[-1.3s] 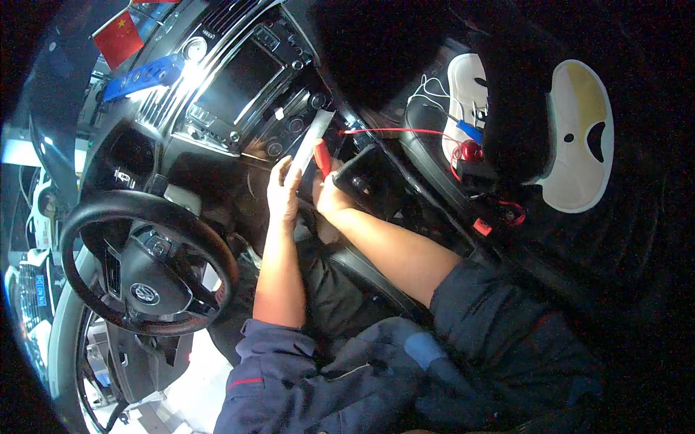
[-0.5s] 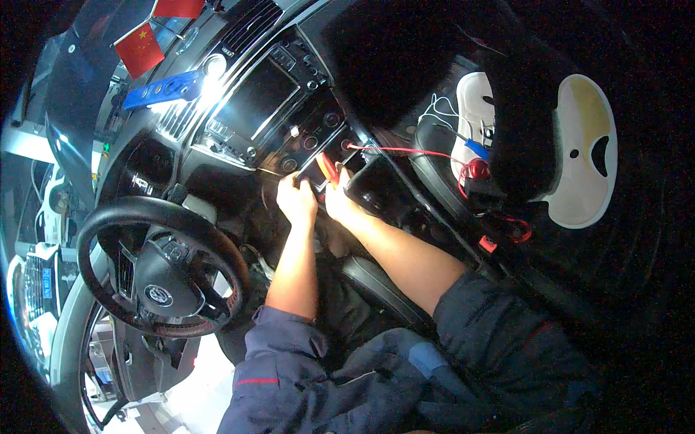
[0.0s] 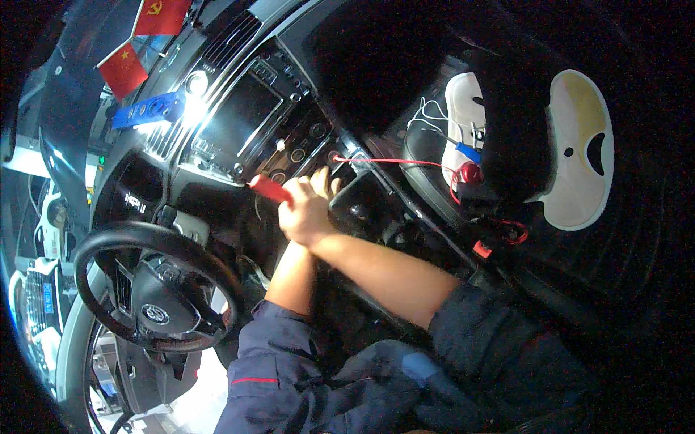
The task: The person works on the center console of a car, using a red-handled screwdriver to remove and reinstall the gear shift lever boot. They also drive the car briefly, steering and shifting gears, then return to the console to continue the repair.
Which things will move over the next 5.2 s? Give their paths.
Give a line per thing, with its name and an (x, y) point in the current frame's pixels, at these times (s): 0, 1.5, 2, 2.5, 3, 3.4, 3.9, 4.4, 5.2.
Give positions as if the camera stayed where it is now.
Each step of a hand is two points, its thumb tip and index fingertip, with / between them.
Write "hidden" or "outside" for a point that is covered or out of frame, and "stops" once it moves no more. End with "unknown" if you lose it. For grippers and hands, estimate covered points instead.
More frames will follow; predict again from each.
red-handled screwdriver: (270, 190) (275, 185) (462, 189) (454, 224) (335, 246) (307, 242) (306, 231) (303, 226) (426, 126)
driver's car door: (147, 378) (147, 378) (144, 341) (157, 344) (170, 346) (164, 369) (192, 410) (186, 408) (186, 408)
left hand: (305, 182)/(293, 179) (207, 382)/(203, 382) (163, 348)/(153, 351) unknown
right hand: (284, 196)/(285, 186) (314, 170)/(331, 180) (458, 196)/(479, 190) (454, 234)/(468, 219) (355, 248)/(350, 221) (318, 236)/(318, 197) (313, 228)/(313, 194) (317, 227)/(316, 197) (430, 138)/(436, 126)

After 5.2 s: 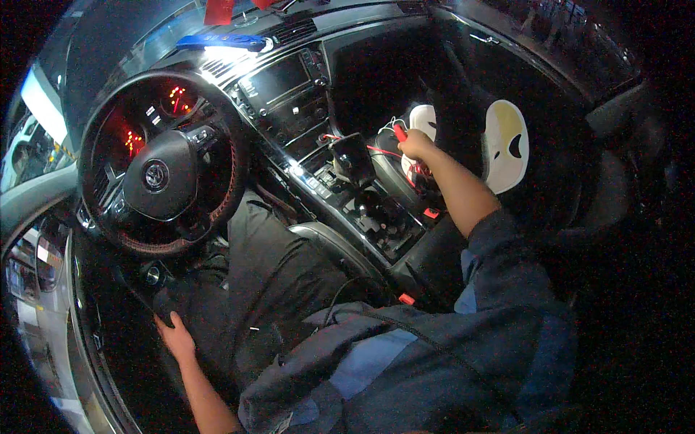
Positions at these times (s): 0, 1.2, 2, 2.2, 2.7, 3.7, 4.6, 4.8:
red-handled screwdriver: (401, 133) (410, 157) stops
gear shift lever with boot: (351, 158) (347, 155) (323, 133) (322, 131) (324, 133) (319, 134) stops
right hand: (400, 146)/(405, 141) (347, 154)/(348, 152) (321, 140)/(319, 136) (311, 138)/(313, 136) (314, 196)/(299, 175) (315, 144)/(311, 131) (310, 153)/(306, 136) (315, 147)/(311, 136)

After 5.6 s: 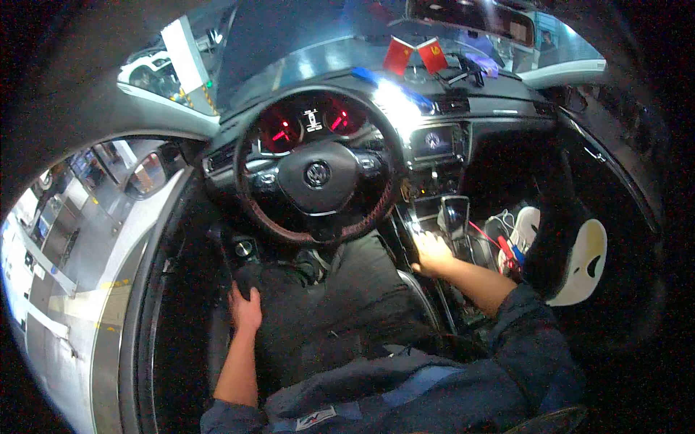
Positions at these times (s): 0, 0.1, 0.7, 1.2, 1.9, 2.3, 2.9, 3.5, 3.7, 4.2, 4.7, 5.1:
black steering wheel: (317, 174) (317, 174) (318, 173) (317, 172) (315, 173) (309, 173) (308, 172) (322, 169) (322, 174) (325, 175) (312, 173) (303, 172)
left hand: (253, 289)/(231, 282) (254, 289)/(232, 281) (251, 210)/(228, 197) (292, 96)/(275, 90) (277, 104)/(260, 94) (238, 145)/(227, 141) (384, 183)/(401, 204) (382, 103)/(358, 101) (361, 88)/(335, 94) (343, 84)/(322, 93) (259, 114)/(249, 117) (285, 228)/(297, 235)
right hand: (415, 266)/(418, 237) (416, 270)/(423, 240) (383, 234)/(391, 212) (418, 354)/(421, 345) (412, 353)/(421, 350) (412, 355)/(418, 353) (412, 350)/(417, 345) (417, 352)/(424, 349) (423, 351)/(431, 348) (428, 351)/(435, 346) (413, 355)/(419, 352) (408, 355)/(414, 347)

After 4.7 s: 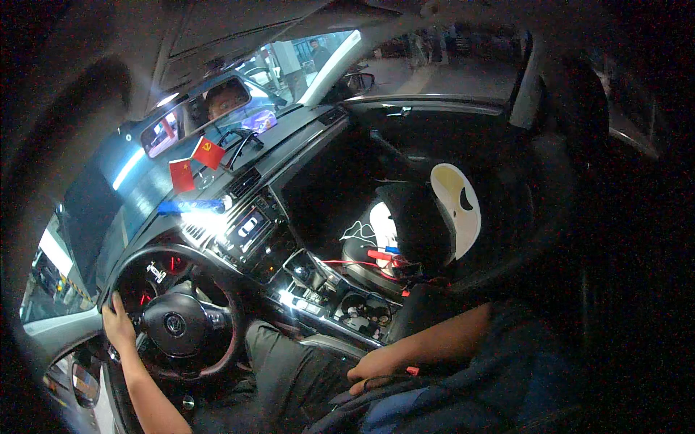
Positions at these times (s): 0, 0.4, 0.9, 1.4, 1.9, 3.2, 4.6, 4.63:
black steering wheel: (176, 320) (170, 321) (176, 322) (191, 308) (184, 319) (180, 323) stops
left hand: (114, 297)/(111, 301) (195, 370)/(211, 368) (224, 342)/(256, 334) (236, 336)/(268, 322) (234, 327)/(265, 313) (227, 303)/(260, 286) (214, 287)/(244, 268) (214, 287)/(244, 268)

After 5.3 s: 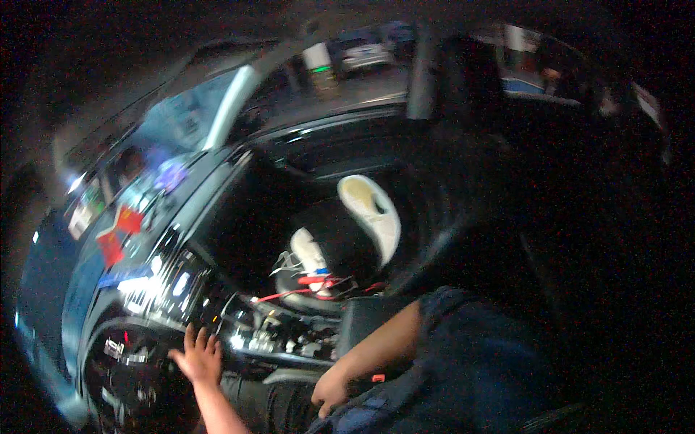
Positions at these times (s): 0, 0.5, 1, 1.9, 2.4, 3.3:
black steering wheel: (139, 385) (133, 369) (143, 392) stops
left hand: (166, 348)/(187, 325) (150, 323)/(143, 318) (87, 340)/(79, 346) (134, 425)/(123, 420) outside outside
right hand: (323, 420)/(325, 407) (319, 425)/(320, 411) (325, 421)/(326, 407) (330, 410)/(334, 397) (333, 407)/(334, 395) (319, 421)/(321, 410)

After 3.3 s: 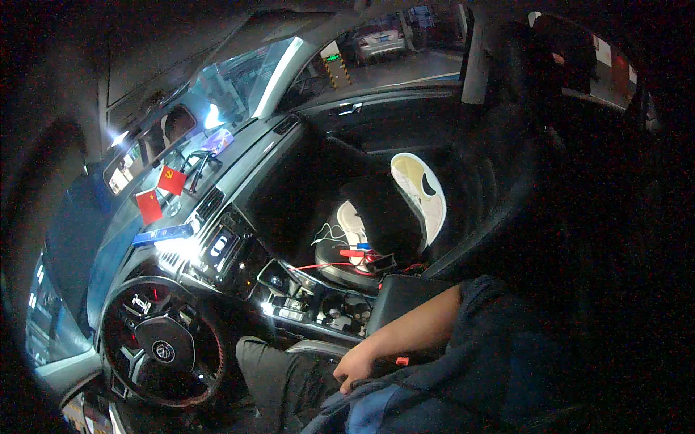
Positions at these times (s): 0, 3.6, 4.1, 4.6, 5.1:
left hand: outside (115, 338)/(103, 327) (131, 376)/(130, 377) (165, 389)/(161, 390) (183, 387)/(188, 387)
right hand: (343, 394)/(346, 383) (337, 390)/(342, 376) (339, 394)/(345, 377) (340, 394)/(347, 381) (332, 405)/(337, 390)

